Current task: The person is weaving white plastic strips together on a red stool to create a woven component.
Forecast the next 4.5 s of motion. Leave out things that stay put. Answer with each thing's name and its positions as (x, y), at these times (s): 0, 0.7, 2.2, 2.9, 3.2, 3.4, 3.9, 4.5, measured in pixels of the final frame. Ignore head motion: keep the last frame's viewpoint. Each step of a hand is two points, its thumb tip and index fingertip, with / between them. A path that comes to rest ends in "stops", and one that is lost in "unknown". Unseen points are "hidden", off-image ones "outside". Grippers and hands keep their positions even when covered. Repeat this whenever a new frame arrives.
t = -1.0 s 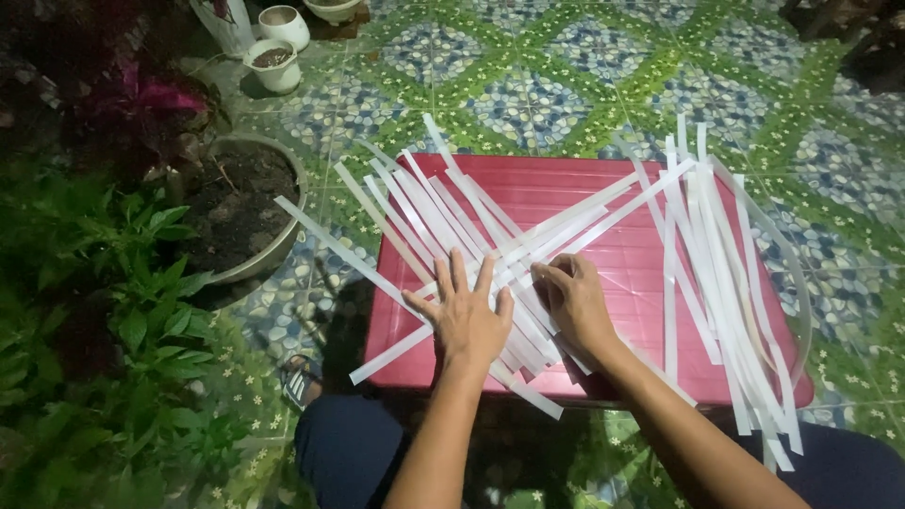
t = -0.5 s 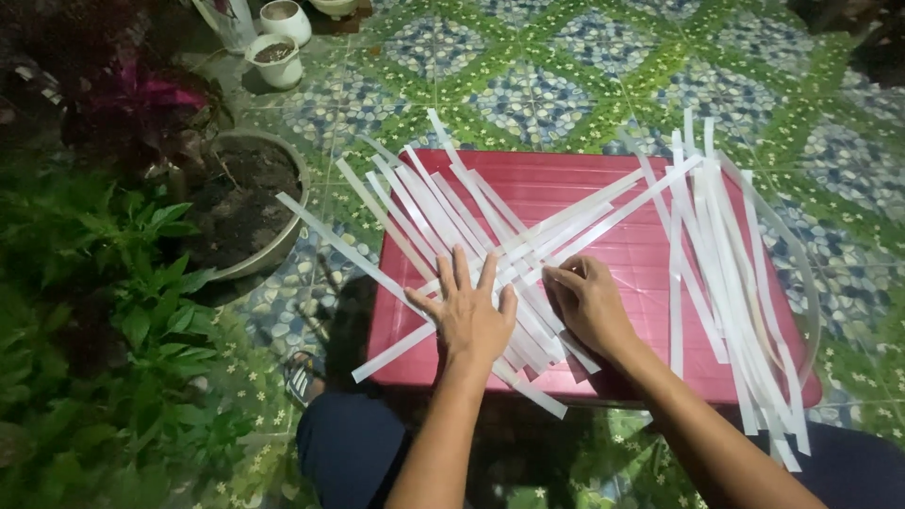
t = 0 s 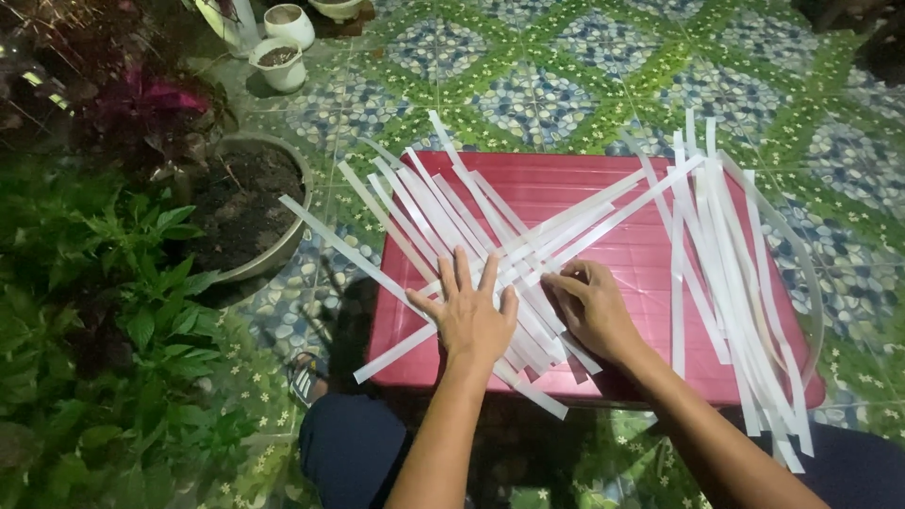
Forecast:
white plastic strip: (571, 288) (572, 287) (570, 285) (590, 285) (586, 280) (581, 273) (596, 286) (616, 294)
right hand: (556, 293)/(546, 282) (556, 304)/(546, 291) (536, 285)/(521, 268) (539, 282)/(520, 267) (539, 279)/(523, 257) (561, 270)/(555, 251) (567, 277)/(564, 268) (647, 260)/(667, 236)

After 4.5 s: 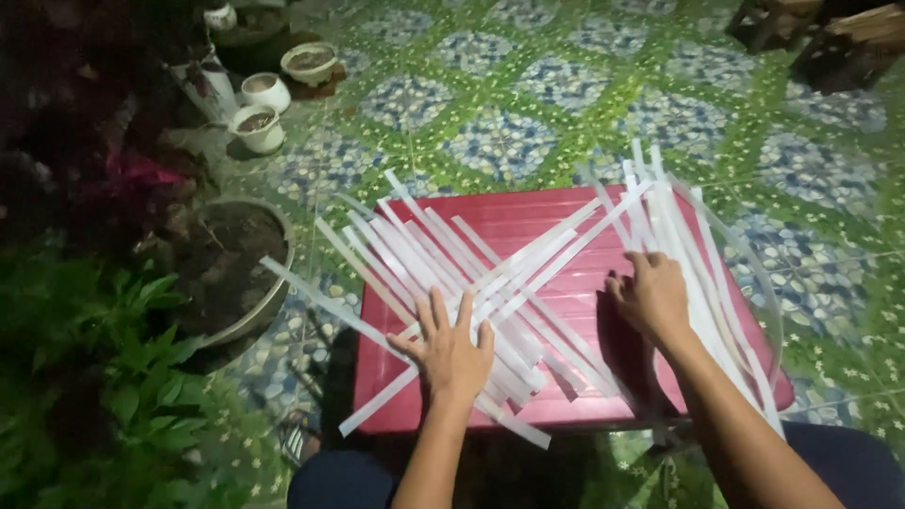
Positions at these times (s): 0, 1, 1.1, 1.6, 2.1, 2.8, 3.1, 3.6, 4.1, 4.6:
white plastic strip: hidden hidden hidden (664, 321) (695, 349) (678, 340) (669, 339) (673, 347) (668, 356) (657, 348)
left hand: (484, 324)/(468, 295) (501, 288)/(485, 262) (505, 288)/(487, 263) (519, 288)/(520, 267) (540, 286)/(529, 270) (530, 278)/(525, 272) (532, 276)/(523, 273) (546, 266)/(523, 246) (497, 283)/(518, 275) (498, 298)/(526, 284)
right hand: (612, 282)/(627, 257) (659, 266)/(660, 288) (660, 261)/(662, 286) (633, 276)/(630, 257) (613, 295)/(608, 283) (606, 283)/(599, 282) (596, 283)/(586, 273) (599, 292)/(592, 282) (607, 300)/(594, 285) (595, 298)/(576, 283)

